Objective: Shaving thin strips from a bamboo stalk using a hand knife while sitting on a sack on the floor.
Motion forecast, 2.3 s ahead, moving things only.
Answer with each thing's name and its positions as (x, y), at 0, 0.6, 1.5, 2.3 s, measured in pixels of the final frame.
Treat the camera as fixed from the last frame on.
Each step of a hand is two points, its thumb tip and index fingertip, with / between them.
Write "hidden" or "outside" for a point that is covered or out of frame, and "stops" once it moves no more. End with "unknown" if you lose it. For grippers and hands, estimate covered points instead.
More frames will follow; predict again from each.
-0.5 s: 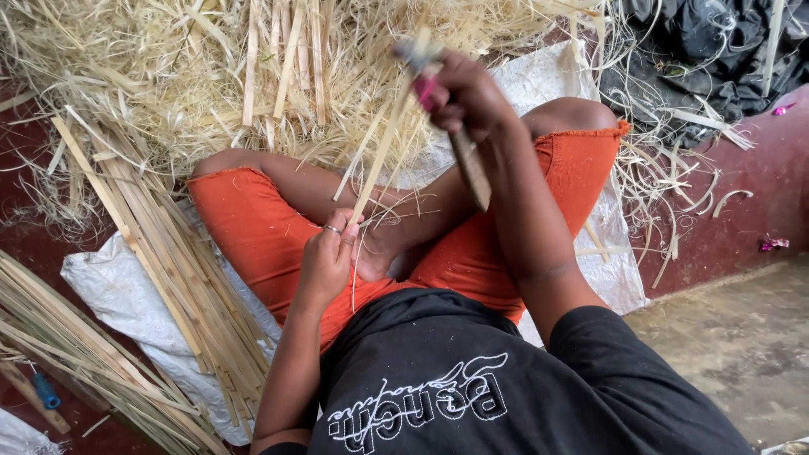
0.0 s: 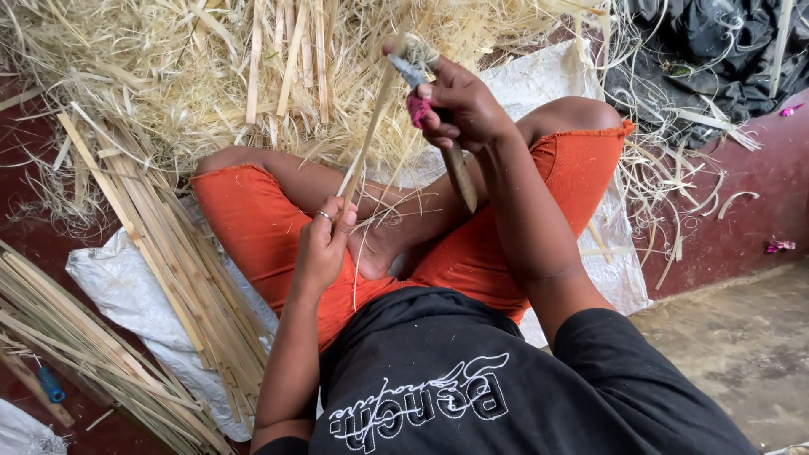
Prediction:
knife with wooden handle: (444, 136) (451, 131) (460, 115) (418, 166)
thin bamboo strip: (374, 126) (385, 119) (393, 142) (256, 141)
left hand: (350, 213)/(353, 218) (352, 213)/(362, 227) (337, 235)/(349, 250) (234, 137)/(219, 155)
right hand: (419, 93)/(399, 64) (423, 90)/(402, 57) (425, 74)/(427, 42) (390, 118)/(378, 96)

